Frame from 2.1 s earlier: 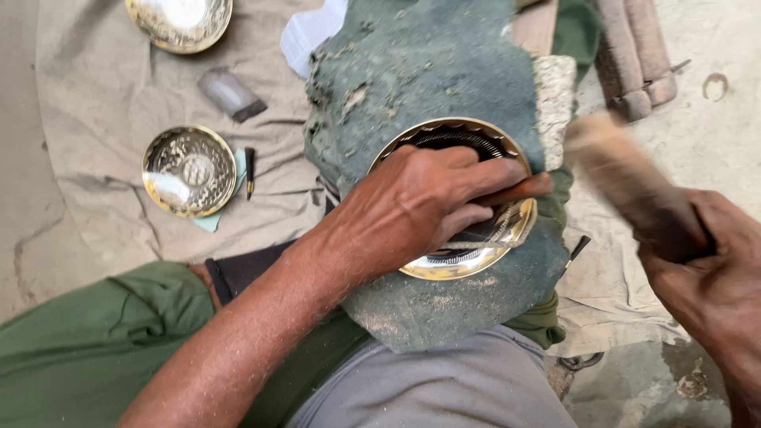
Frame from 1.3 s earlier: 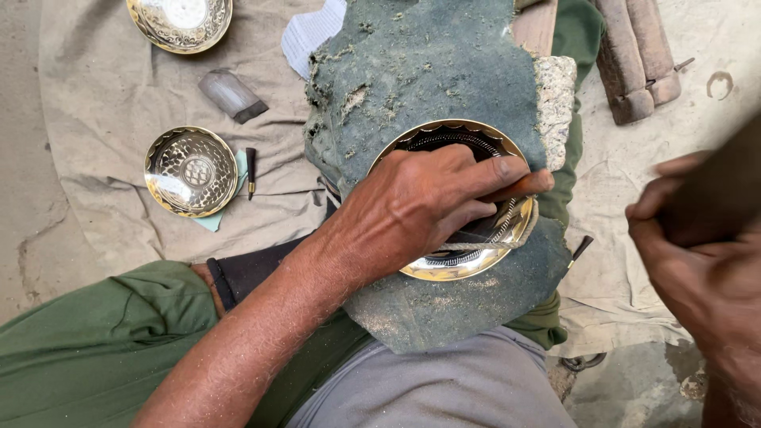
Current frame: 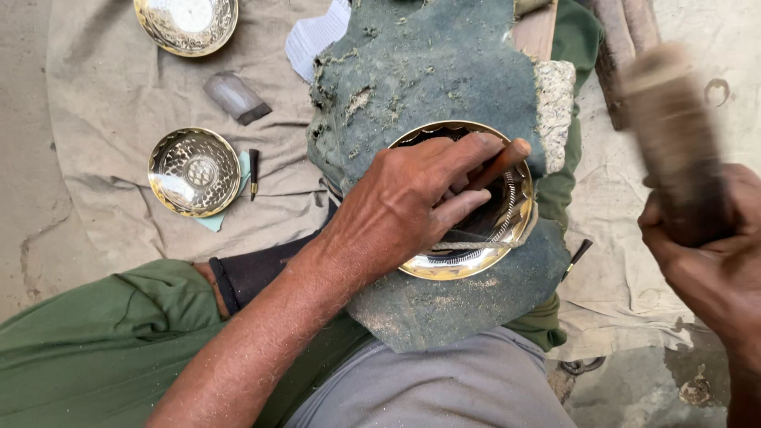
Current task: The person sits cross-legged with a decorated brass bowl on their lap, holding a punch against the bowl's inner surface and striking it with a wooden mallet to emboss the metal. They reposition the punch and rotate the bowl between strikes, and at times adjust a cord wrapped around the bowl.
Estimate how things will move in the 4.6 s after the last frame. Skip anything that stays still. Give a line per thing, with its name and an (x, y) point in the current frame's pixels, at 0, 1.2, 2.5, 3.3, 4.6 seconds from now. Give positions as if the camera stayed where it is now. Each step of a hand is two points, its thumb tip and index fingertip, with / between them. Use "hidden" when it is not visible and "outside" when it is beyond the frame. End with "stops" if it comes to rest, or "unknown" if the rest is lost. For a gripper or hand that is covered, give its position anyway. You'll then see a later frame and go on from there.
wooden mallet: (675, 149) (719, 204) (585, 119) (730, 32) (577, 135)
rust-brown punch: (497, 168) (508, 181) (435, 178) (444, 176) (446, 179)
left hand: (486, 203)/(503, 144) (487, 206)/(506, 158) (450, 199)/(430, 161) (452, 198)/(431, 159) (456, 197)/(435, 155)
right hand: (646, 218)/(666, 195) (648, 203)/(667, 179) (665, 167)/(677, 133) (651, 125)/(640, 93) (646, 155)/(632, 118)

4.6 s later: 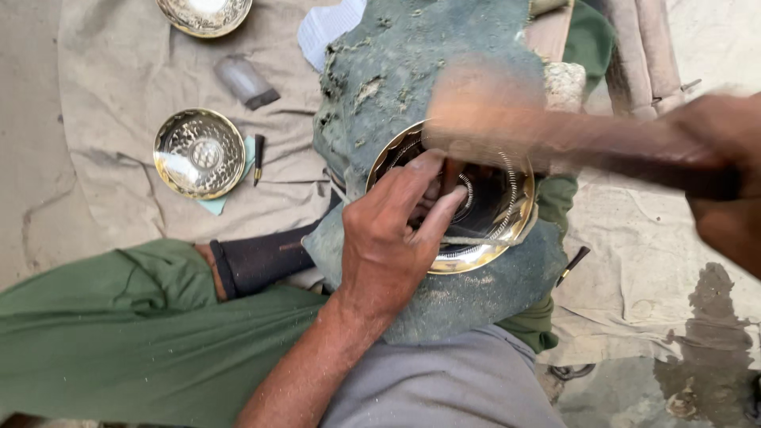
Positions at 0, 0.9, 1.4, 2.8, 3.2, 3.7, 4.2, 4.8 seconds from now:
wooden mallet: (583, 140) (615, 69) (659, 71) (683, 84) (719, 83) (601, 151) (684, 98) (608, 151)
rust-brown punch: (451, 175) (454, 165) (454, 165) (462, 160) (471, 165) (476, 164) (472, 161) (488, 164)
left hand: (458, 194)/(441, 150) (464, 194)/(449, 151) (461, 190)/(443, 140) (468, 190)/(453, 140) (469, 194)/(460, 144) (473, 191)/(464, 141) (470, 191)/(461, 139) (478, 194)/(478, 145)
right hand: (650, 164)/(639, 127) (648, 147)/(644, 110) (661, 161)/(664, 128) (664, 169)/(669, 131) (660, 163)/(656, 140) (658, 177)/(651, 159) (726, 175)/(702, 165) (688, 177)/(696, 149)

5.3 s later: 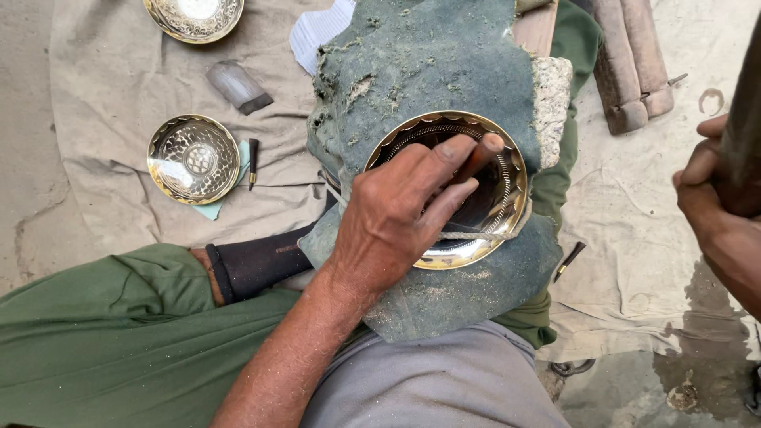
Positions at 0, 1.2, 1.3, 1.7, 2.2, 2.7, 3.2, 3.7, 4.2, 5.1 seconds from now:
wooden mallet: (746, 131) (623, 167) (738, 185) (734, 118) (704, 71) (636, 103) (660, 129) (580, 93) (554, 130) (536, 169)
rust-brown punch: (478, 159) (494, 163) (472, 149) (441, 154) (453, 160) (441, 153) (350, 154) (367, 213) (356, 207) (390, 244)
grey cord: (467, 235) (467, 235) (467, 235) (467, 235) (467, 235) (467, 235) (467, 235) (467, 235) (438, 225) (452, 233)
left hand: (470, 187)/(469, 137) (479, 189)/(488, 138) (477, 184)/(484, 131) (455, 184)/(439, 141) (458, 191)/(443, 139) (458, 177)/(443, 126) (362, 180)/(349, 129) (373, 240)/(373, 191) (359, 224)/(358, 187) (379, 252)/(378, 223)
right hand: (697, 182)/(709, 156) (665, 202)/(679, 172) (648, 216)/(665, 187) (678, 210)/(683, 185) (725, 187)/(726, 160) (679, 179)/(695, 135) (559, 218)/(575, 198) (522, 176)/(540, 160) (508, 201)/(524, 184) (500, 241)/(518, 215)

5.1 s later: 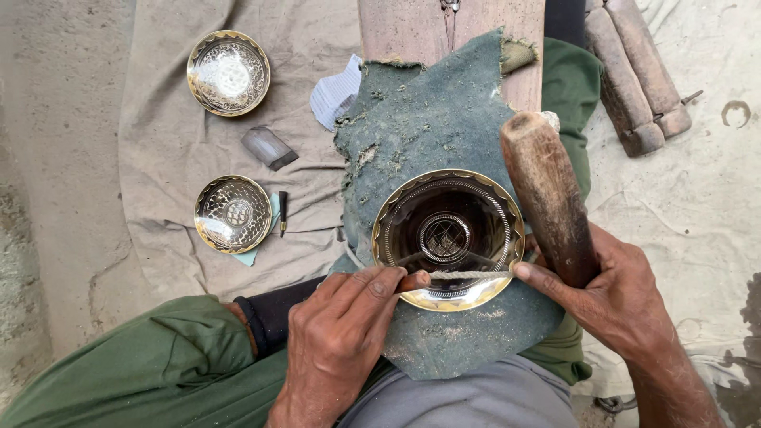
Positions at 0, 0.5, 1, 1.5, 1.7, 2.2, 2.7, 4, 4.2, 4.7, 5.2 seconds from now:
wooden mallet: (549, 200) (671, 158) (684, 140) (659, 146) (633, 177) (719, 124) (699, 308) outside (735, 216) (658, 188) (639, 206)
rust-brown punch: (409, 283) (449, 221) (469, 208) (474, 212) (476, 212) (450, 224) (410, 221) (454, 196) (499, 195) (525, 209) (525, 210)
left hand: (399, 291)/(396, 264) (462, 240)/(444, 204) (474, 233)/(455, 188) (479, 237)/(466, 194) (479, 237)/(463, 193) (464, 234)/(444, 199) (432, 241)/(405, 192) (472, 224)/(457, 172) (497, 229)/(504, 171) (509, 235)/(528, 187) (516, 223)/(531, 189)
right hand: (521, 271)/(537, 244) (594, 257)/(616, 218) (715, 231)/(726, 202) (743, 222)/(751, 201) (745, 219)/(751, 201) (759, 226)/outside (611, 312)/(636, 308) (718, 201)/(714, 180) (671, 239)/(680, 219) (686, 229)/(692, 211) (676, 243)/(674, 230)

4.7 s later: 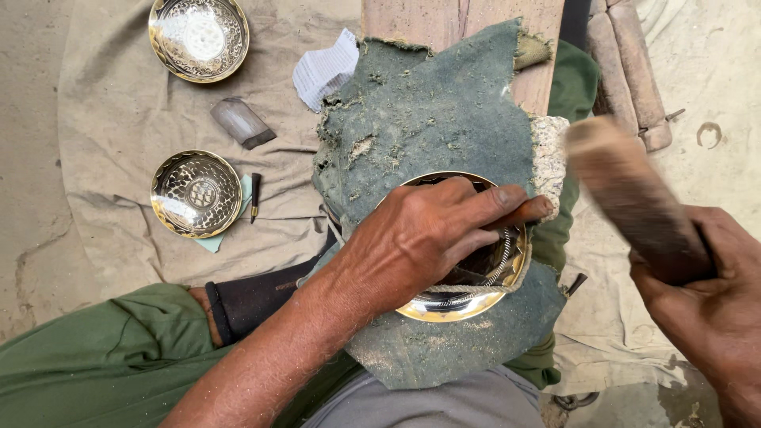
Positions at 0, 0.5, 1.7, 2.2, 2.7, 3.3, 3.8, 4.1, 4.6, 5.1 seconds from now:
wooden mallet: (640, 202) (617, 217) (720, 180) (723, 222) (655, 157) (721, 217) (726, 247) (724, 203) (719, 204) (719, 246)
rust-brown punch: (518, 215) (520, 218) (515, 208) (510, 208) (507, 202) (508, 202) (502, 192) (502, 193) (501, 196) (494, 187)
left hand: (498, 241)/(525, 193) (509, 230)/(528, 196) (499, 234)/(522, 190) (490, 237)/(506, 186) (490, 232)/(507, 179) (489, 232)/(504, 183) (488, 225)/(498, 164) (485, 228)/(499, 170) (485, 232)/(494, 179) (486, 220)/(489, 158)
right hand: (662, 245)/(669, 227) (648, 256)/(648, 243) (636, 230)/(658, 196) (648, 245)/(667, 211) (655, 218)/(675, 179) (654, 225)/(656, 216) (667, 240)/(693, 209) (657, 211)/(681, 195) (690, 184)/(682, 175) (667, 219)/(691, 213)

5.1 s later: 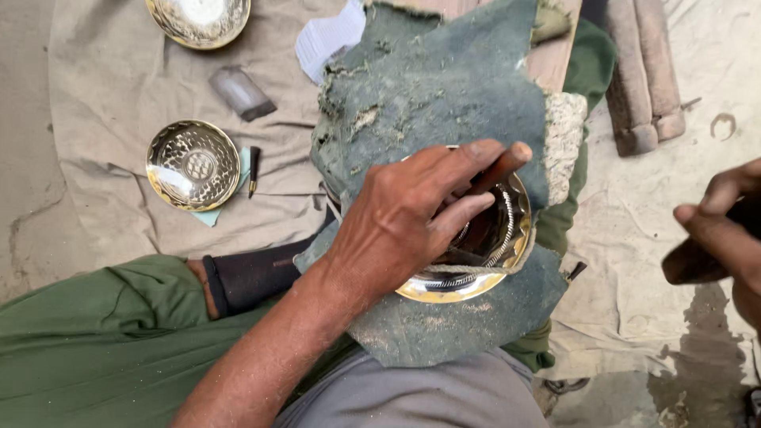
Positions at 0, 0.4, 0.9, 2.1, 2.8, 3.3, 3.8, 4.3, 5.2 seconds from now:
wooden mallet: (723, 240) (720, 199) (737, 128) (571, 101) (556, 141) (686, 60) (542, 141) (534, 125) (553, 139)
rust-brown punch: (499, 169) (500, 172) (501, 176) (427, 175) (438, 183) (433, 176) (441, 188) (448, 177) (448, 180)
left hand: (489, 203)/(496, 139) (484, 207)/(493, 146) (489, 210)/(500, 149) (449, 199)/(423, 154) (456, 199)/(437, 160) (454, 197)/(431, 151) (457, 199)/(437, 160) (463, 199)/(442, 160) (460, 195)/(441, 154)
right hand: (673, 211)/(697, 205) (665, 186)/(706, 150) (658, 195)/(656, 181) (671, 134)/(658, 104) (640, 143)/(615, 112) (658, 137)/(662, 100) (641, 153)/(622, 111) (659, 132)/(630, 105) (654, 154)/(646, 137)

